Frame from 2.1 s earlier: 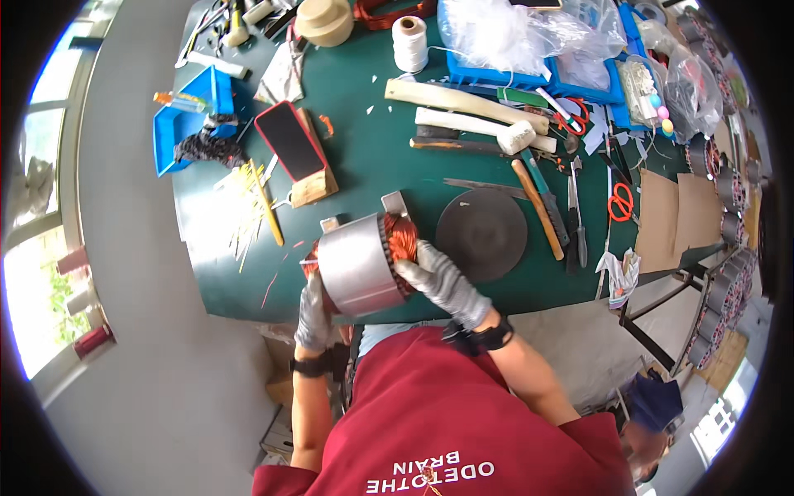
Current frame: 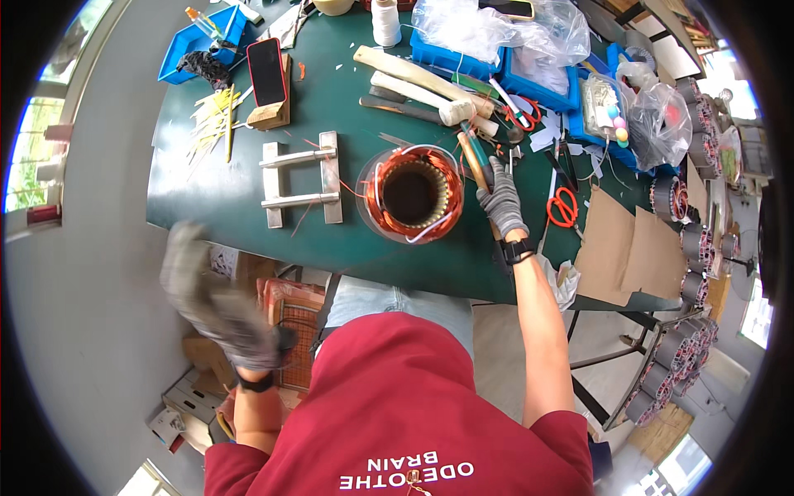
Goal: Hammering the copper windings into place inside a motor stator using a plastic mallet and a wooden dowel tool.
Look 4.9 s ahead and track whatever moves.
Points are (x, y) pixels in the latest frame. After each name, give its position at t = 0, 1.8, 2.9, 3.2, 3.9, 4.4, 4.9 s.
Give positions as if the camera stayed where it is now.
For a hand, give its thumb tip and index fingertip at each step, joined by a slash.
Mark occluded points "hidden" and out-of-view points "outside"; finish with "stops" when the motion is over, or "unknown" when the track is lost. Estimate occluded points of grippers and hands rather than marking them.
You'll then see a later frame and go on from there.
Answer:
motor stator with copper windings: (413, 193) (389, 199) (389, 188) (389, 189) (404, 195) (391, 198) (398, 198)
white mallet with green handle: (471, 139) (508, 189) (682, 88) (530, 156) (462, 165) (556, 127) (661, 93)
left hand: (257, 244)/(253, 210) (425, 233)/(433, 205) (434, 229)/(434, 196) (420, 235)/(434, 212) (389, 208)/(390, 197) (377, 200)/(385, 197) (391, 206)/(394, 200)
right hand: (480, 189)/(493, 159) (526, 238)/(532, 218) (577, 182)/(567, 178) (563, 204)/(567, 187) (551, 196)/(541, 184) (595, 172)/(577, 137) (621, 186)/(615, 154)

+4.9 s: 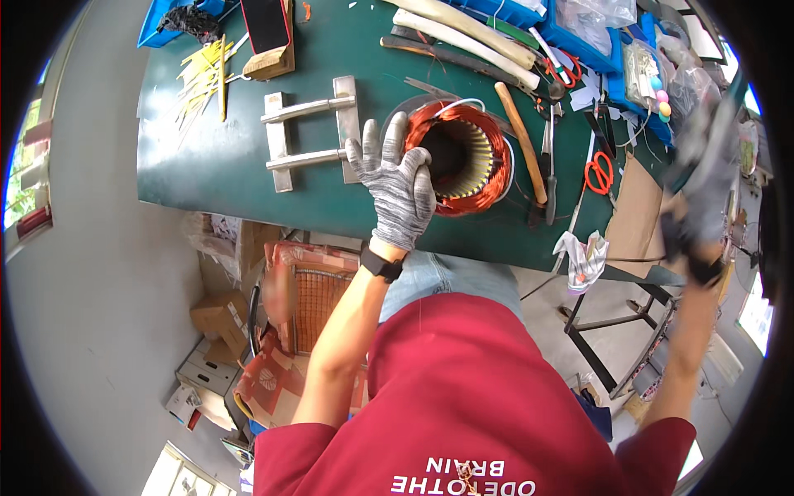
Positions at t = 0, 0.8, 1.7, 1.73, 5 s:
white mallet with green handle: (732, 99) hidden (508, 152) (504, 154) hidden
left hand: (436, 163)/(439, 156) (414, 167)/(415, 167) (417, 157)/(423, 148) (418, 153)/(425, 144) (427, 148)/(434, 148)
right hand: (688, 181)/(684, 145) (711, 117)/(687, 123) (664, 159)/(649, 140) (620, 208)/(615, 180) (686, 104)/(685, 115)

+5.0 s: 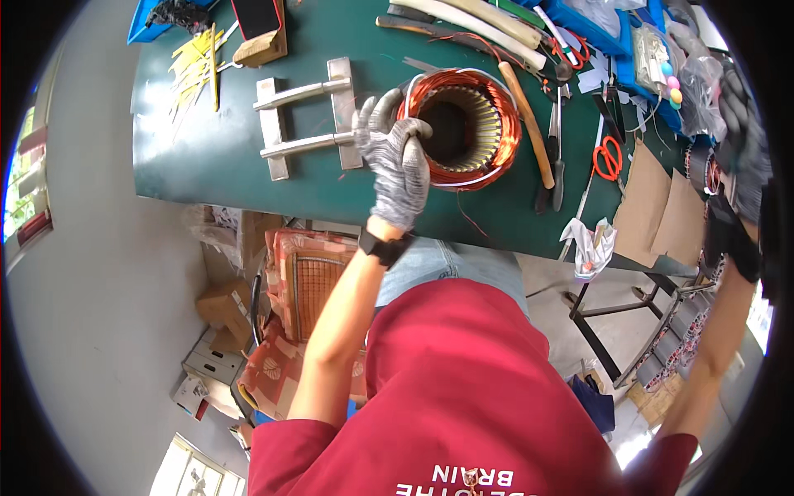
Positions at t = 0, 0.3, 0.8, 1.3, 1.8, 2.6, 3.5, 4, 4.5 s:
motor stator with copper windings: (460, 129) (454, 130) (445, 128) (441, 129) (451, 138) (441, 155) (439, 135) (448, 132) (452, 130)
white mallet with green handle: hidden (543, 75) (541, 133) (559, 131) stops
beige round forming plug: hidden hidden hidden outside outside outside (434, 137) stops
left hand: (420, 132)/(428, 131) (402, 129)/(411, 127) (406, 122)/(416, 111) (376, 161)/(372, 134) (440, 7)/outside outside (451, 165)/(463, 111) (400, 209)/(385, 170) (469, 192)/(499, 114)
right hand: (697, 90)/(696, 102) (623, 186)/(629, 149) (561, 224)/(571, 209) (494, 195)/(489, 173) (527, 118)/(503, 108) (535, 181)/(512, 163) (525, 146)/(506, 143) (566, 154)/(541, 145) (479, 159)/(516, 96)

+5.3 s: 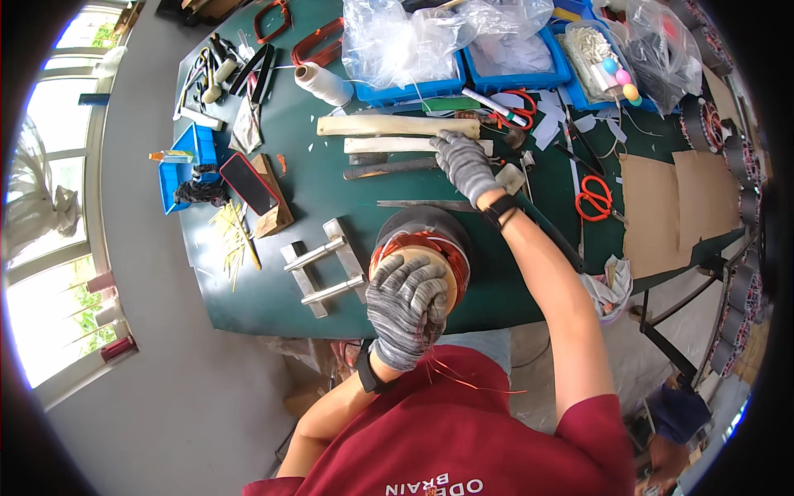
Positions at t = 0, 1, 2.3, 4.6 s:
motor stator with copper windings: (419, 263) (418, 266) (417, 267) (410, 276)
beige round forming plug: (416, 278) (411, 282) (402, 279) (401, 287)
white plastic stick: (416, 145) (445, 236) (527, 237) (445, 264)
left hand: (438, 287)/(440, 286) (425, 342)/(439, 315) (417, 298)/(425, 297) (419, 300)/(417, 276)
right hand: (437, 155)/(430, 145) (496, 268)/(493, 264) (508, 278)/(494, 284) (468, 305)/(468, 300)

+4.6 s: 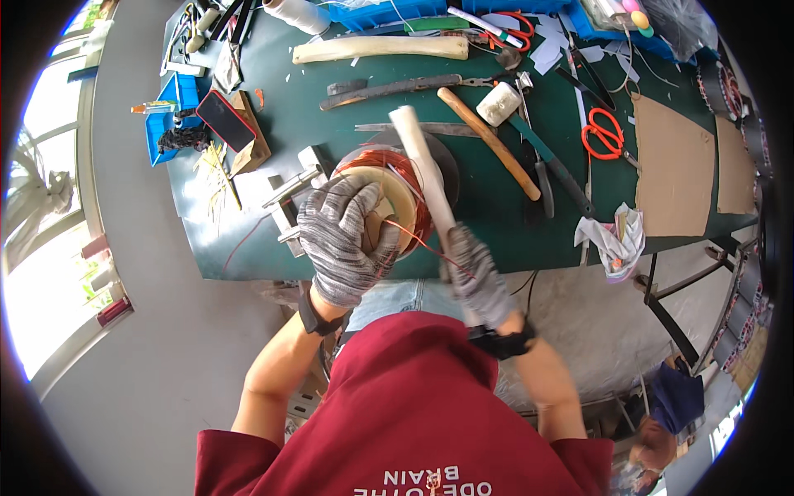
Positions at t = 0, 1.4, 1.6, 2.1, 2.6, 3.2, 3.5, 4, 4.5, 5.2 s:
motor stator with copper windings: (383, 198) (389, 190) (389, 190) (389, 190) (389, 190) (391, 178) (389, 193) (389, 193) (362, 228) (339, 198)
beige round forming plug: (372, 211) (219, 150) (211, 104) (284, 98) stops
white plastic stick: (431, 192) (494, 178) (489, 176) (463, 172) stops
metal roller stand: (299, 202) (299, 202) (299, 202) (299, 202) (299, 202) (299, 202) (300, 206) (295, 221) (258, 225) (258, 225)
dark round base plate: (408, 177) (408, 177) (408, 177) (408, 177) (408, 177) (408, 177) (408, 177) (408, 177) (373, 206) (369, 208)
left hand: (392, 227)/(387, 194) (252, 192)/(212, 127) (234, 116)/(188, 82) (318, 233)/(309, 146) (414, 228)/(405, 217) (388, 201)/(398, 181) (309, 222)/(308, 202) (295, 246)/(290, 236) (380, 279)/(366, 263) (297, 180)/(304, 189)
right hand: (457, 242)/(458, 237) (503, 220)/(520, 203) (491, 230)/(517, 192) (373, 232)/(418, 130) (321, 333)/(296, 301) (476, 276)/(473, 263) (489, 223)/(484, 211) (492, 144)/(475, 135) (411, 181)/(408, 170) (391, 193)/(379, 189)

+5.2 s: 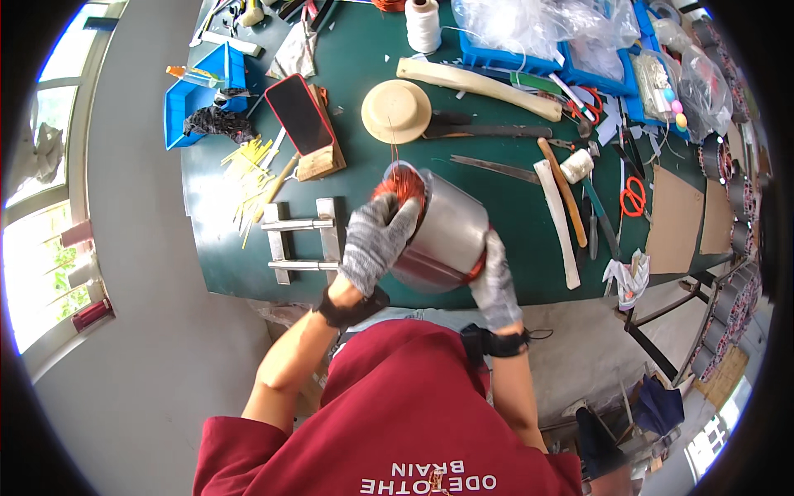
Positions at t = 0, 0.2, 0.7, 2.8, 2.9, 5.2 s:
motor stator with copper windings: (432, 228) (461, 263) (431, 270) (393, 246) (393, 246) (458, 215)
white mallet with green handle: (592, 193) (592, 193) (592, 193) (592, 193) (592, 193) (494, 240)
chair with orange patterned cushion: hidden hidden hidden (461, 389) (468, 383) (367, 407)
left hand: (413, 206)/(408, 215) (397, 220)/(424, 218) (397, 265)/(397, 227) (303, 378)/(301, 372) (304, 373)/(302, 366) (405, 262)/(410, 251)
right hand: (493, 232)/(470, 224) (488, 271)/(488, 260) (412, 288)/(411, 270) (447, 436)/(449, 431) (464, 425)/(467, 419) (591, 302)/(582, 280)

